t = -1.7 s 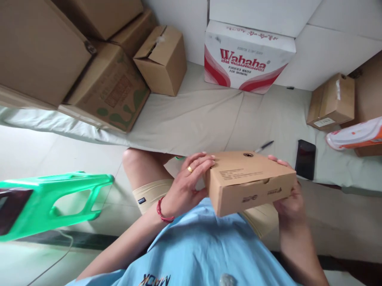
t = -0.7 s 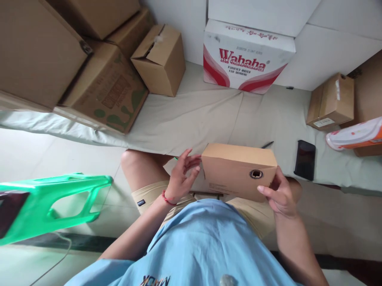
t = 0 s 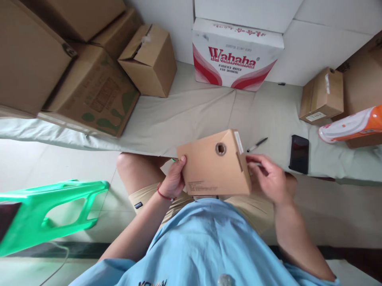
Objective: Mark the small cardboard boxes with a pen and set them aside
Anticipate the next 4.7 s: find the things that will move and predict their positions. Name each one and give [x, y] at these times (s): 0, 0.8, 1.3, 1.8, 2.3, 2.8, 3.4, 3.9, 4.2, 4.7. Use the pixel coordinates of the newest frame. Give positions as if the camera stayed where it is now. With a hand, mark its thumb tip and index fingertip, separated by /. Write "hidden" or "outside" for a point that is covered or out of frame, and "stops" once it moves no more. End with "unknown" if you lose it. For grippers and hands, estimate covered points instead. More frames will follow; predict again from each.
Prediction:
flat brown cardboard box with printed text: [214, 164] [211, 147] stops
black and white pen: [257, 145] [288, 127] [241, 125] [237, 124] [239, 124] [240, 123] [243, 125] [274, 133] [260, 144] [260, 144]
left hand: [186, 156]/[194, 155] [197, 147]/[190, 137] [222, 151]/[222, 139] [223, 151]/[223, 140] [223, 151]/[223, 140] [222, 151]/[223, 140] [223, 151]/[222, 141] stops
right hand: [250, 163]/[244, 157] [271, 124]/[276, 130] [230, 126]/[229, 131] [228, 126]/[228, 130] [229, 124]/[228, 128] [233, 124]/[232, 127] [235, 126]/[236, 130] [265, 127]/[262, 125] [273, 148]/[278, 137] [288, 156]/[311, 160]

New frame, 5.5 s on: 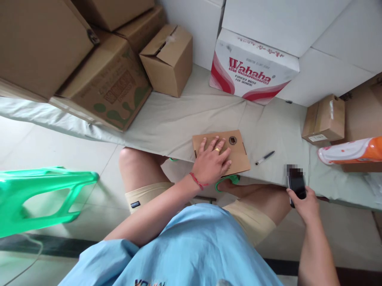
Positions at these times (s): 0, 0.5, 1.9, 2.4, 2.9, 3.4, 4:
flat brown cardboard box with printed text: [221, 153] [219, 153] [222, 154] [223, 157] [257, 161] [315, 115] [327, 113]
black smartphone: [296, 184] [251, 157] [302, 170] stops
left hand: [229, 161]/[229, 151] [226, 158]/[225, 148] [194, 165]/[198, 170] [212, 189]/[197, 171] [226, 176]/[239, 178] [175, 170]/[178, 168] [181, 89]/[150, 63]
right hand: [286, 187]/[297, 185] [233, 168]/[255, 152] [291, 171]/[303, 172] [292, 171]/[286, 170] [273, 168]/[266, 157] [326, 99]/[337, 109] [277, 140]/[287, 129]

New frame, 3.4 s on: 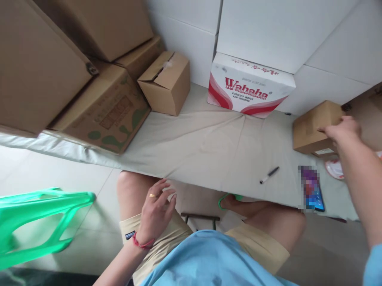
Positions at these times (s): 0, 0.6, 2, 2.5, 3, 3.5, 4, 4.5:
flat brown cardboard box with printed text: [318, 127] [330, 125] stops
small taped cardboard box with a torn corner: [165, 83] [165, 83] [174, 77] [176, 78] [182, 156] [257, 202] [267, 217] [269, 225]
left hand: [174, 195]/[177, 192] [179, 109]/[148, 88] [181, 105]/[148, 97] [183, 105]/[154, 97] [152, 183]/[165, 183] [196, 203]/[204, 217] [236, 249]/[228, 208] [245, 276]/[227, 187]
right hand: [328, 111]/[341, 120] [281, 157]/[291, 146] [251, 227]/[246, 229] [251, 226]/[246, 227] [259, 200]/[255, 200] [325, 246]/[296, 202] [303, 224]/[277, 208] [296, 237]/[280, 210]

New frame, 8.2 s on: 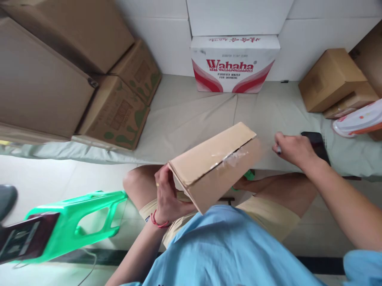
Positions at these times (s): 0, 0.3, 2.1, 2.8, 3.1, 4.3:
black and white pen: [278, 149] [311, 154] [274, 180] [273, 165] [265, 153] [243, 78]
small taped cardboard box with a torn corner: hidden [209, 151] [228, 148] [174, 124] [221, 135] [213, 133]
right hand: [278, 144]/[278, 142] [293, 135]/[284, 141] [252, 175]/[268, 175] [256, 162]/[265, 164] [249, 151]/[253, 145] [215, 88]/[220, 100]

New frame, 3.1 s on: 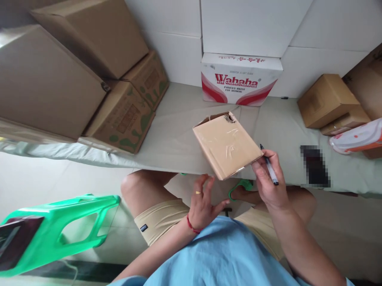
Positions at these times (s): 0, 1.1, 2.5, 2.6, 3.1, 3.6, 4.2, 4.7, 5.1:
black and white pen: hidden [235, 90] [229, 93] [225, 94] [223, 96] [224, 95] [219, 95] [218, 96] [249, 91]
left hand: [226, 197]/[209, 174] [244, 164]/[243, 140] stops
right hand: [255, 163]/[257, 157] [226, 102]/[230, 113] [230, 104]/[232, 114] [228, 106]/[231, 115] [227, 107]/[233, 118] [231, 104]/[238, 118] [230, 105]/[238, 118] [223, 108]/[229, 115] [239, 97]/[241, 104]

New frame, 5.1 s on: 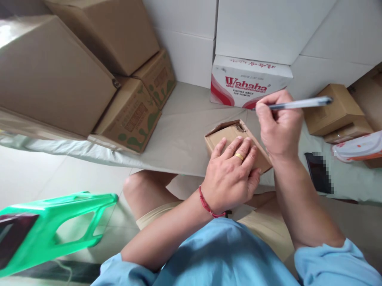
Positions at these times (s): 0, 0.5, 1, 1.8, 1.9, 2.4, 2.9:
black and white pen: [292, 105] [292, 161] [295, 153] stops
black smartphone: [319, 172] [319, 172] [316, 168] [305, 153] [303, 149] [292, 145] [312, 158]
small taped cardboard box with a torn corner: [237, 149] [240, 145] [244, 141] [244, 141] [241, 142] [232, 145] [221, 148]
left hand: [260, 170]/[258, 149] [247, 175]/[264, 162] [247, 176]/[268, 170] [248, 176]/[265, 168] [247, 177]/[265, 168] [234, 175]/[239, 168] [212, 180]/[212, 176]
right hand: [259, 105]/[260, 111] [286, 161]/[284, 154] [304, 175]/[324, 176] unknown

